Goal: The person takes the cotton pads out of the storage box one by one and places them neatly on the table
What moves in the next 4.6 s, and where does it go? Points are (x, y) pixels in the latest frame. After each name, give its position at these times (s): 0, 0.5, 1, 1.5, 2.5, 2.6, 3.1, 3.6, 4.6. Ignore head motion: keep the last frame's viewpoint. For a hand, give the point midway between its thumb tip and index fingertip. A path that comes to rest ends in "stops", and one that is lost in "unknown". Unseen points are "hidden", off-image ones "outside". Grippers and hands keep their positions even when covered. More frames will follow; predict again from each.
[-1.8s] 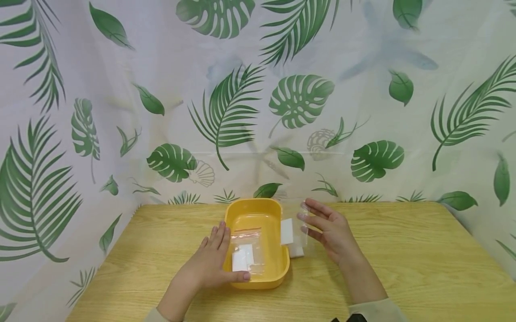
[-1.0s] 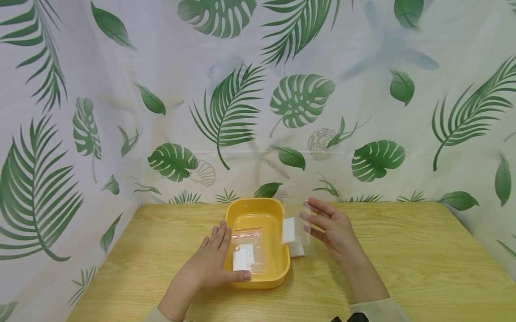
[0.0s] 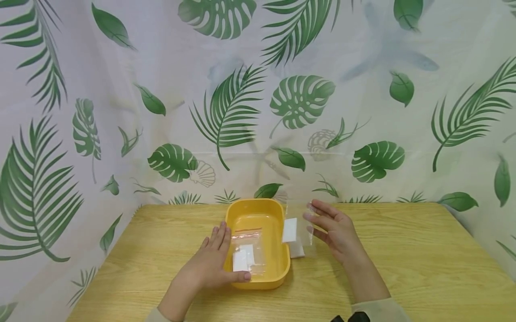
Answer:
cotton pad in clear zip bag: (293, 229) (297, 226) (308, 227) (315, 228) (322, 240) (322, 240) (323, 243) (321, 246) (321, 246)
right hand: (313, 204) (319, 203) (324, 202) (332, 201) (331, 212) (330, 212) (334, 215) (334, 214) (309, 206)

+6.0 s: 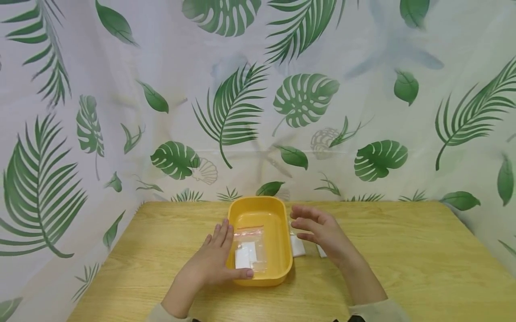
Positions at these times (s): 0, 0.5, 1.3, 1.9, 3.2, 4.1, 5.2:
right hand: (299, 210) (286, 200) (269, 206) (264, 211) (264, 213) (262, 216) (257, 222)

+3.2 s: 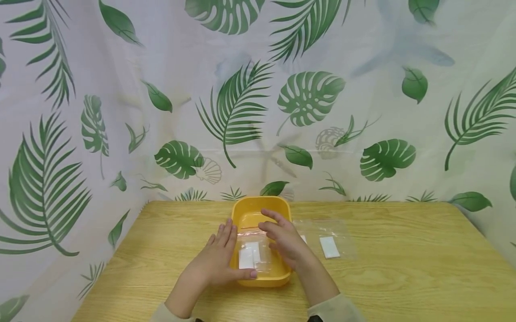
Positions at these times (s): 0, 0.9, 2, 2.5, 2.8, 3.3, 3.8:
cotton pad in clear zip bag: (254, 251) (250, 249) (249, 246) (250, 243) (251, 241) (252, 239) (254, 237)
right hand: (268, 213) (265, 216) (261, 222) (264, 219) (266, 216) stops

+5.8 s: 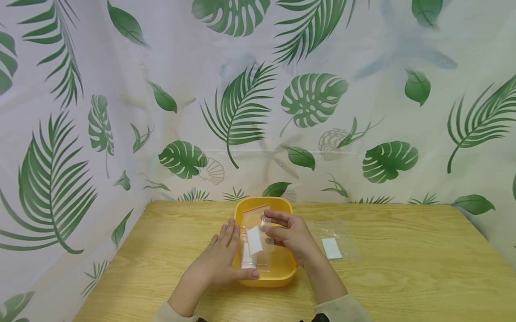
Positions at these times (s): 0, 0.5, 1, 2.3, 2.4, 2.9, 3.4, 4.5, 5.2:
cotton pad in clear zip bag: (256, 237) (256, 236) (265, 239) (329, 228) (333, 228) (344, 225) (351, 226) (358, 227) (362, 231)
right hand: (271, 215) (273, 214) (283, 216) (342, 209) (343, 208) (355, 207) (358, 206) (366, 208) (370, 212)

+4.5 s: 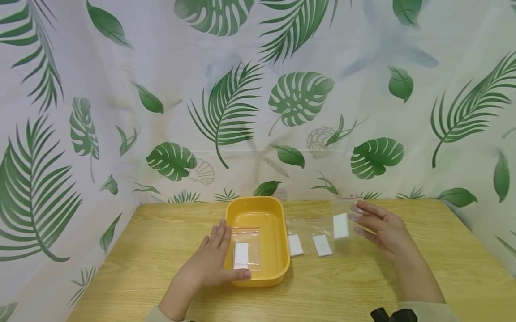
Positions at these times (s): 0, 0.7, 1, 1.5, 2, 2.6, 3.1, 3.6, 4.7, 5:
cotton pad in clear zip bag: (343, 224) (348, 228) (352, 232) (354, 237) (355, 239) stops
right hand: (355, 205) (359, 208) (359, 211) (359, 213) (362, 216) (363, 217) (361, 208) (352, 205) (326, 208) (314, 205)

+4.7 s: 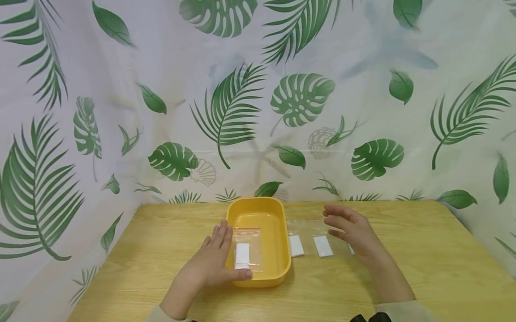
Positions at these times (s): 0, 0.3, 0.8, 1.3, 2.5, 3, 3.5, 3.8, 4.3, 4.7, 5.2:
right hand: (327, 208) (315, 205) (290, 200) (283, 205) (265, 214) (267, 216) (265, 218) (266, 217) (265, 218) (262, 218) (252, 230)

